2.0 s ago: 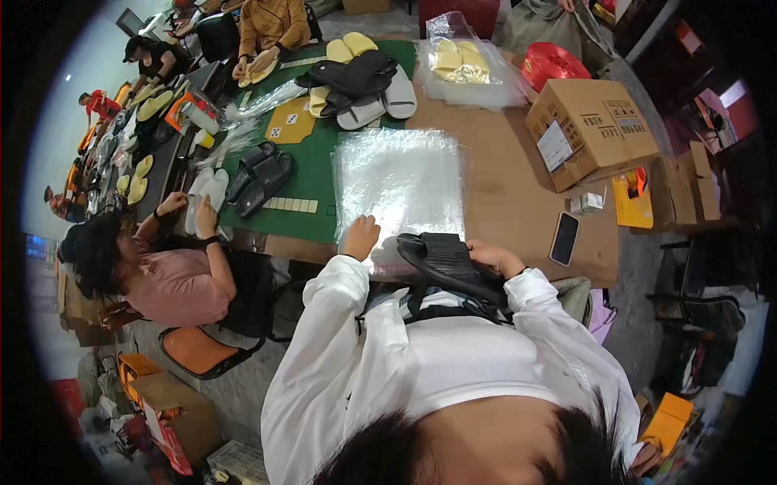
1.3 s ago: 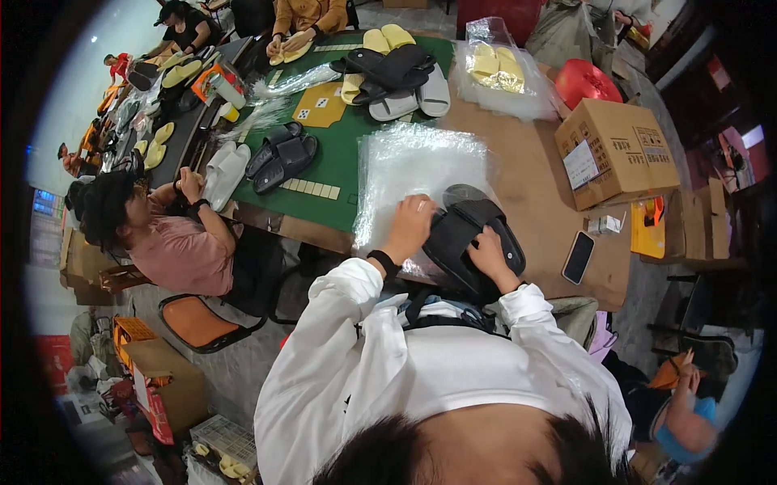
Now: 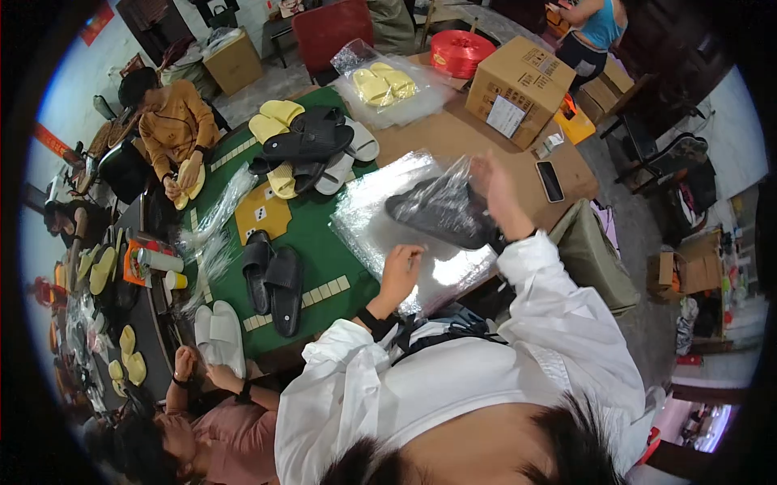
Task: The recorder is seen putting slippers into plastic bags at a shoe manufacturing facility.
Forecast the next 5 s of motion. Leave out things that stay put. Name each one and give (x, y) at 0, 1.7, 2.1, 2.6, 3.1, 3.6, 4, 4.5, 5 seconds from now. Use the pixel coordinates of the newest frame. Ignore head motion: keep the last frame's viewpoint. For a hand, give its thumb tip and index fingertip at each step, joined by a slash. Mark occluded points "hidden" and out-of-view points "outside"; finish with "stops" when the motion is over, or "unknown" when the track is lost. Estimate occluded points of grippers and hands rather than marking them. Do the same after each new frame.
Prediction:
pair of black slippers: (443, 212) (479, 170) stops
pair of black slippers: (273, 281) (272, 250) (404, 222) (484, 223) (495, 215) (419, 215) (415, 242) (404, 228) (452, 249)
clear plastic bag: (447, 206) (482, 174) stops
green woven sack: (595, 257) (595, 257) (595, 257) (580, 270) (586, 265) (586, 237) stops
left hand: (418, 257)/(421, 253) (264, 269)/(256, 261) (343, 245)/(331, 222) (435, 260)/(414, 250) (456, 256)/(436, 244) (428, 308)/(433, 297) (422, 287)/(412, 270) (418, 277)/(403, 264) (399, 273)/(385, 265)
right hand: (490, 154)/(473, 158) (563, 227)/(553, 209) (485, 270)/(485, 261) (518, 318)/(518, 315) (541, 306)/(541, 306) (408, 271)/(391, 252) (415, 233)/(414, 226) (399, 208)/(396, 194) (443, 220)/(431, 210)

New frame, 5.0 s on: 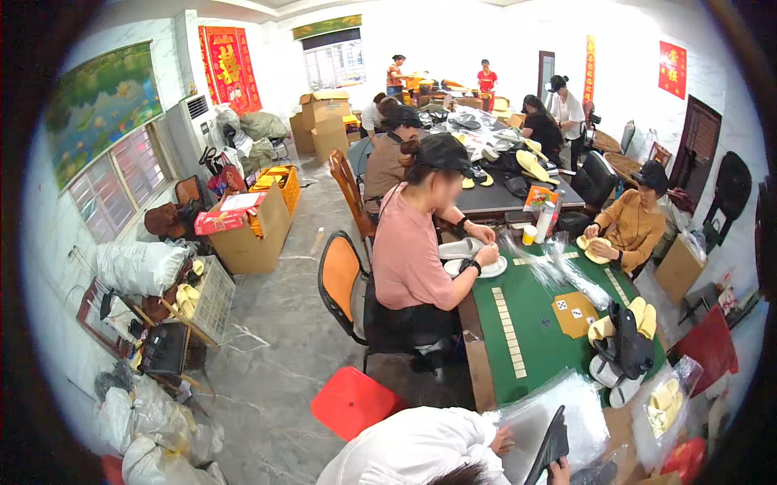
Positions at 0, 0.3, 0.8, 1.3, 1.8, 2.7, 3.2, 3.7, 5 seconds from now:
pair of black slippers: (550, 446) (524, 475) (527, 474) (514, 476) (538, 471) (563, 437) (579, 424) (579, 422) (616, 483)
clear plastic bag: (552, 424) (553, 430) (562, 433) (562, 433) (565, 428) (571, 422) (570, 421) (573, 426) (616, 479)
left hand: (506, 425)/(515, 415) (510, 443)/(526, 442) (540, 431)/(554, 423) (552, 426)/(554, 426) (535, 457)/(549, 452) (544, 430)/(563, 427) (521, 439)/(543, 441) (555, 452)/(570, 451) (541, 430)/(548, 431)
right hand: (556, 456)/(562, 450) (546, 473)/(546, 470) (533, 475)/(539, 474) (524, 481)/(525, 476) (528, 473)/(533, 473) (555, 441)/(562, 446) (568, 428)/(584, 426) outside outside

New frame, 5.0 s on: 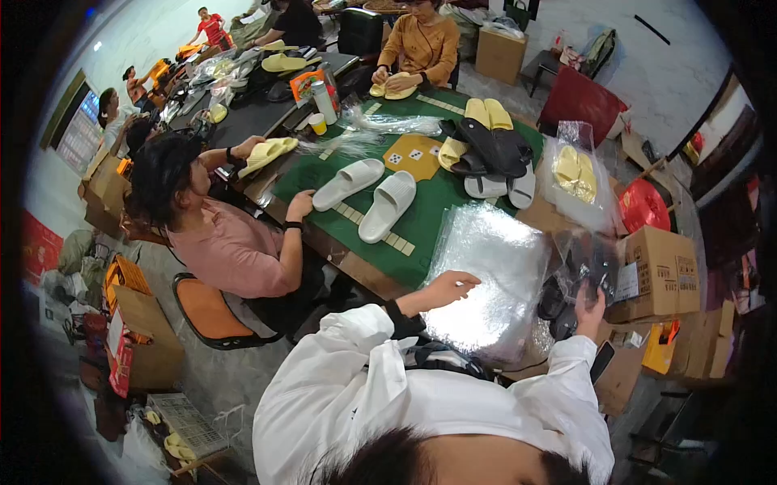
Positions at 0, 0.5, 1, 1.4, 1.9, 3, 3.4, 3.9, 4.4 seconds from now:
pair of black slippers: (591, 267) (579, 281) stops
pair of light gray slippers: (368, 196) (368, 196) (380, 190) (372, 182) (390, 186) (507, 281) (504, 284) (503, 280) (503, 333)
clear plastic bag: (588, 263) (579, 281) stops
left hand: (471, 289)/(479, 283) (417, 237)/(418, 227) (394, 207)/(379, 205) (406, 185)/(409, 185) (399, 182)/(397, 184) (506, 284)/(512, 291) (450, 321)/(456, 317) (439, 329)/(460, 329) (448, 333)/(463, 325)
right hand: (599, 289)/(593, 285) (591, 341)/(594, 348) (445, 307)/(448, 295) (445, 320)/(453, 309) (441, 336)/(444, 334) (523, 304)/(540, 290) (495, 302)/(499, 292) (499, 287)/(502, 282) (515, 351)/(508, 347)

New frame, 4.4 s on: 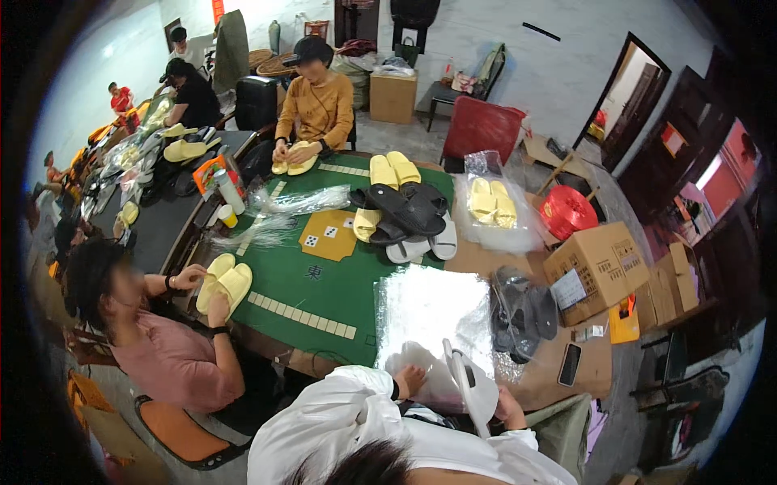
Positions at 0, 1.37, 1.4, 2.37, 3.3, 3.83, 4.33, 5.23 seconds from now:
pair of light gray slippers: (471, 386) (467, 398) (473, 399) (482, 401) (493, 378) (453, 330) (364, 344) (404, 332)
clear plastic bag: (435, 327) (437, 326) (440, 326) (439, 337) (448, 340) (442, 332) (370, 341) (409, 335)
left hand: (416, 393)/(427, 380) (423, 371)/(423, 348) (424, 368)/(426, 343) (440, 353)/(440, 347) (459, 373)/(468, 353) (445, 384)/(468, 368) (391, 313)/(400, 307) (451, 352)/(452, 347)
right hand: (487, 390)/(478, 388) (481, 398)/(472, 396) (483, 398)/(475, 396) (491, 393)/(484, 392) (475, 386)/(478, 381) (439, 354)/(450, 341) (394, 338)/(395, 321) (469, 346)/(452, 353)

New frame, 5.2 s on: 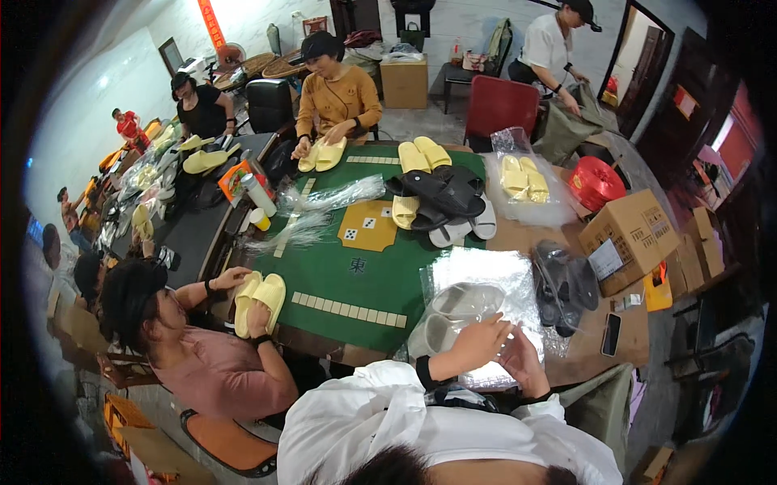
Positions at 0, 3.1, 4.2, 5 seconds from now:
pair of light gray slippers: (461, 315) (583, 258) stops
clear plastic bag: (467, 318) (587, 258) stops
right hand: (521, 324)/(505, 331) (454, 361)/(458, 349) (448, 369)/(447, 355) (453, 342)/(456, 339)

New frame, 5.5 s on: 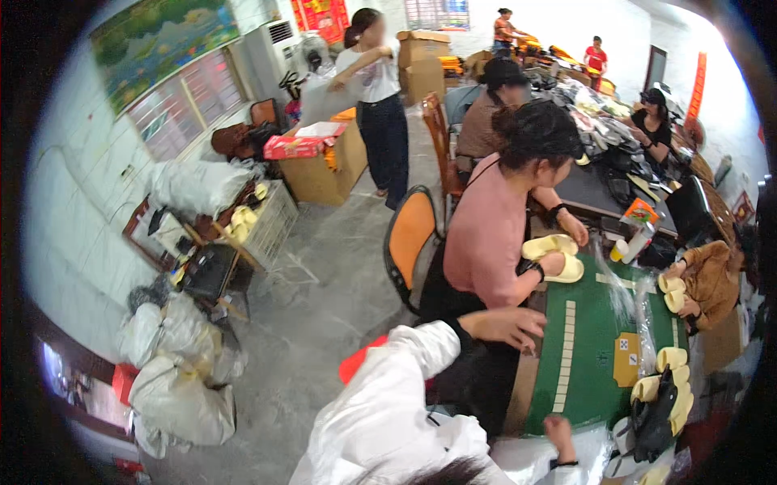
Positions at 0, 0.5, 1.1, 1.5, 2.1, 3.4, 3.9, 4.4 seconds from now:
stack of clear plastic bags: (330, 99) (330, 99) (363, 232) (386, 257) (420, 314) (617, 478) (667, 461) (650, 458)
left hand: (529, 330)/(544, 329) (358, 226)/(366, 230) (323, 255)/(338, 257) (322, 268)/(337, 273) (328, 279)/(340, 287) (480, 296)/(485, 306) (525, 425)/(521, 432) (563, 468)/(550, 482)
right hand: (544, 423)/(544, 424) (484, 297)/(485, 287) (439, 212)/(421, 218) (443, 297)/(447, 293) (480, 338)/(475, 328) outside outside outside

